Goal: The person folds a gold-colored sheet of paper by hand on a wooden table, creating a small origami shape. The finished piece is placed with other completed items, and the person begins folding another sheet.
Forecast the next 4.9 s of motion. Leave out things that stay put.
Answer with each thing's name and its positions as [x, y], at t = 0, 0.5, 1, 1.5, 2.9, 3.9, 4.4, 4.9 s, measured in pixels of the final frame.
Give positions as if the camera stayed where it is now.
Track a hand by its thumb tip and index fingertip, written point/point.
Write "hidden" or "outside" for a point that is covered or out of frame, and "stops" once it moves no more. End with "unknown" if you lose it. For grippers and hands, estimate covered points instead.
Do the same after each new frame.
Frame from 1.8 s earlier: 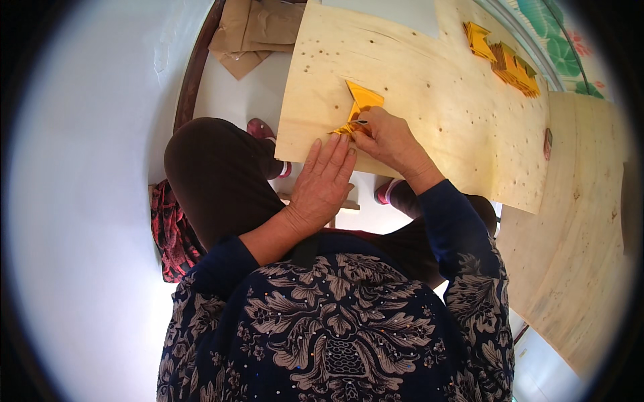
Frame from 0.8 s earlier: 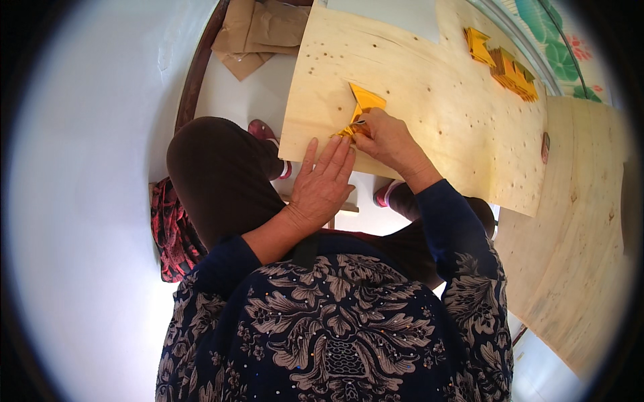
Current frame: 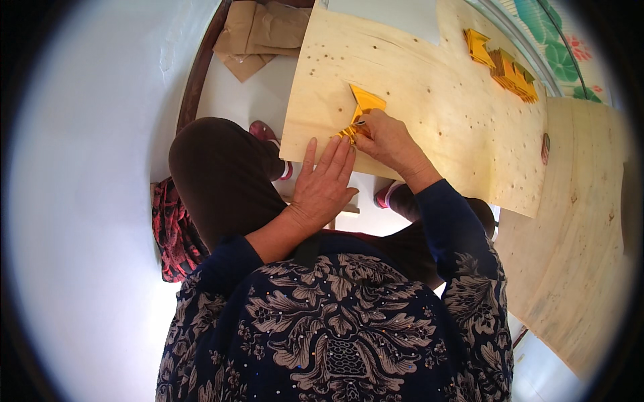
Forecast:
folded gold paper origami: [358, 117] [358, 118] [357, 117] [356, 116] [357, 117] [357, 115] [349, 159] [367, 182]
left hand: [350, 191]/[351, 149] [351, 186]/[357, 145] [348, 185]/[358, 144] [348, 182]/[360, 142] [343, 184]/[359, 148] [332, 170]/[337, 141] [332, 180]/[327, 183] [347, 199]/[342, 192]
right hand: [356, 137]/[362, 130] [364, 125]/[368, 124] [366, 138]/[366, 131] [362, 140]/[365, 141] [364, 121]/[373, 120] [340, 151]/[354, 119] [333, 200]/[348, 166] [392, 174]/[377, 164]

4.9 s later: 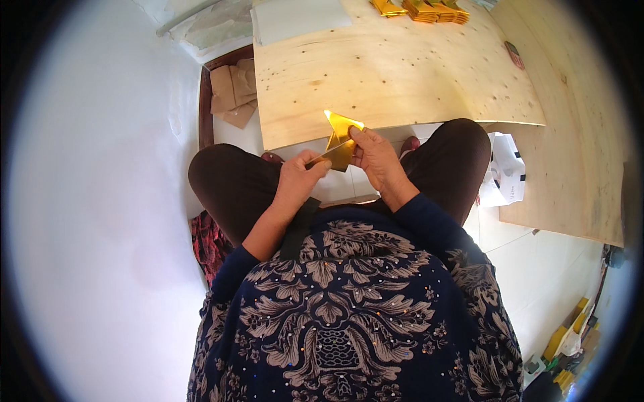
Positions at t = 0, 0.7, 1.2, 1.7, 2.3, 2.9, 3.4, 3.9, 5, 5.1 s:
folded gold paper origami: [339, 144] [339, 138] [340, 147] [331, 149] [335, 153] [321, 162] [324, 114] [329, 101] [332, 127] [332, 127]
left hand: [328, 164]/[324, 161] [333, 163]/[327, 157] [333, 161]/[325, 162] [321, 154]/[313, 154] [324, 161]/[316, 157] [319, 150]/[316, 145] [317, 116]/[316, 121] [311, 103]/[314, 105] [327, 152]/[330, 127] [328, 152]/[330, 127]
right hand: [353, 127]/[343, 128] [350, 129]/[354, 117] [346, 134]/[346, 121] [341, 135]/[342, 121] [339, 167]/[334, 151] [332, 168]/[328, 148] [355, 109]/[354, 102] [341, 99]/[338, 98] [337, 153]/[341, 125] [335, 153]/[338, 124]

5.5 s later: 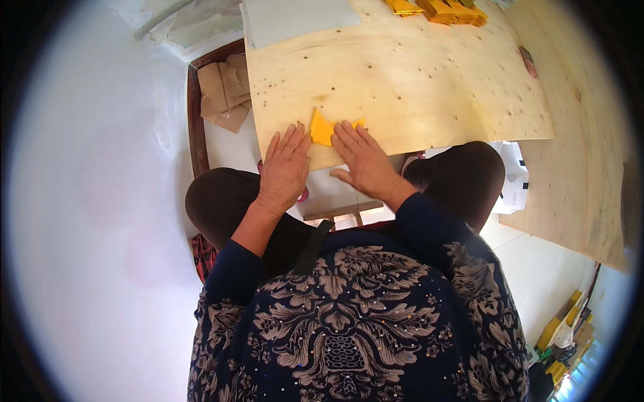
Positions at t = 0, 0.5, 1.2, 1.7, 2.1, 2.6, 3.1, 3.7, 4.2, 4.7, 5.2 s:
folded gold paper origami: [333, 133] [328, 129] [326, 133] [333, 131] [331, 126] [335, 124] [334, 127] [325, 133] [330, 130] [330, 130] [318, 145]
left hand: [306, 160]/[308, 134] [311, 159]/[314, 136] [302, 159]/[310, 130] [312, 144]/[310, 109] [318, 167]/[313, 140] [339, 165]/[336, 134] [342, 166]/[336, 133] [315, 135]/[316, 125] [306, 149]/[303, 126] [335, 161]/[318, 125] [305, 157]/[307, 144]
right hand: [333, 173]/[335, 138] [323, 159]/[323, 130] [316, 174]/[317, 137] [317, 169]/[318, 133] [318, 162]/[318, 129] [344, 162]/[344, 132] [351, 125]/[358, 100] [356, 161]/[355, 148] [351, 126]/[355, 117] [334, 144]/[341, 111] [356, 164]/[363, 145]

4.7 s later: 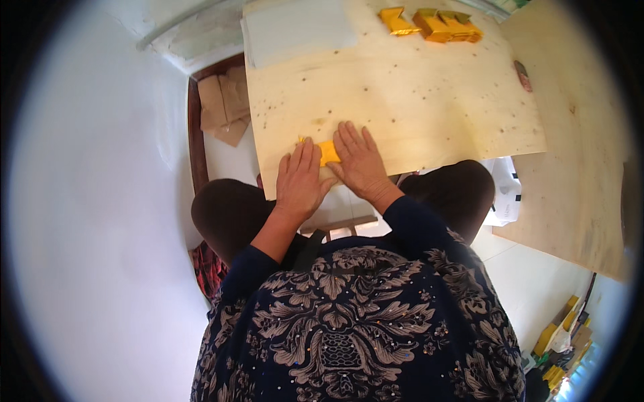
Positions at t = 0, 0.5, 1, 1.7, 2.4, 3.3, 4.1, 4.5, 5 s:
folded gold paper origami: [327, 152] [315, 166] [354, 101] [403, 22] stops
gold foil sheet with white back: [299, 33] [299, 33] [299, 33] [299, 33] [299, 33] [299, 33] [300, 33] [300, 54] [300, 53]
left hand: [332, 181]/[316, 146] [302, 178]/[305, 165] [311, 111]/[315, 85] [285, 89]/[276, 76] [285, 87]/[277, 75] [375, 169]/[371, 160] [312, 80]/[302, 56] [318, 110]/[306, 84] [331, 79]/[336, 60]
right hand: [331, 164]/[337, 133] [351, 185]/[358, 166] [383, 103]/[382, 109] [409, 29]/[407, 31] [407, 39]/[403, 41] [365, 120]/[368, 125] [361, 119]/[363, 126] [369, 102]/[368, 108] [388, 83]/[383, 84]

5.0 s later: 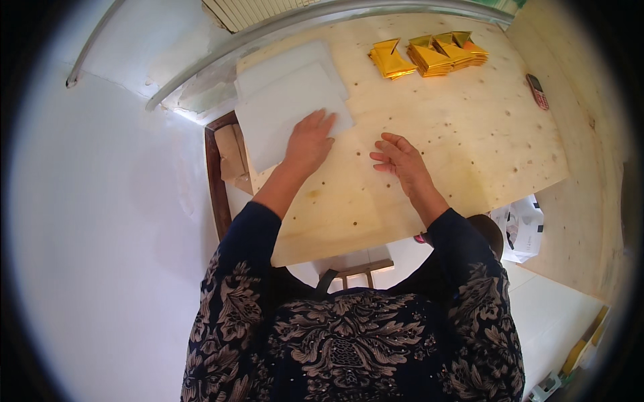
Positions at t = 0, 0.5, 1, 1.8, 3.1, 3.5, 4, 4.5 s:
gold foil sheet with white back: [294, 114] [293, 110] [310, 152] [326, 193] [326, 199] [329, 203] [340, 207] [332, 197]
left hand: [328, 139]/[331, 117] [333, 122]/[333, 125] [333, 192]/[335, 162] [290, 235]/[303, 219] [329, 173]/[323, 155] [332, 178]/[326, 177] [345, 193]/[339, 184] [325, 176]/[323, 171]
right hand: [383, 141]/[381, 138] [373, 146]/[376, 137] [371, 162]/[371, 151] [371, 168]/[375, 152] [367, 182]/[374, 180] [365, 176]/[370, 169] [387, 169]/[399, 165] [387, 157]/[395, 155]

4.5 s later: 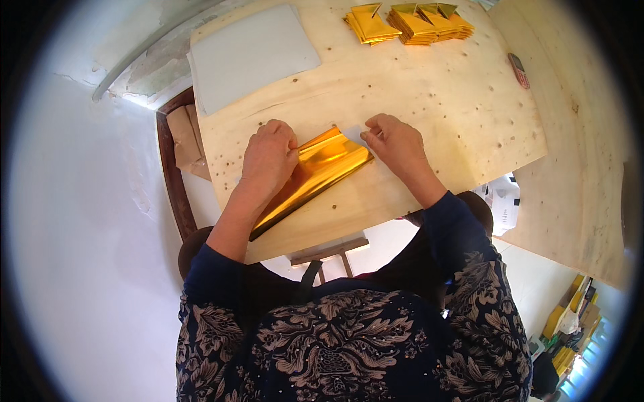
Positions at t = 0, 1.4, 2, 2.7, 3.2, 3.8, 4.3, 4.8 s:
gold foil sheet with white back: [305, 178] [306, 183] [302, 178] [303, 183] [299, 185] [296, 186] [303, 193] [302, 196]
left hand: [294, 154]/[291, 148] [303, 163]/[297, 156] [297, 153]/[291, 147] [319, 147]/[322, 134] [315, 142]/[314, 135] [315, 147]/[306, 146] [325, 155]/[317, 154] [320, 150]/[318, 149]
right hand: [366, 129]/[373, 127] [344, 149]/[340, 150] [351, 141]/[348, 128] [338, 145]/[338, 145] [333, 150]/[333, 146] [331, 156]/[332, 148] stops

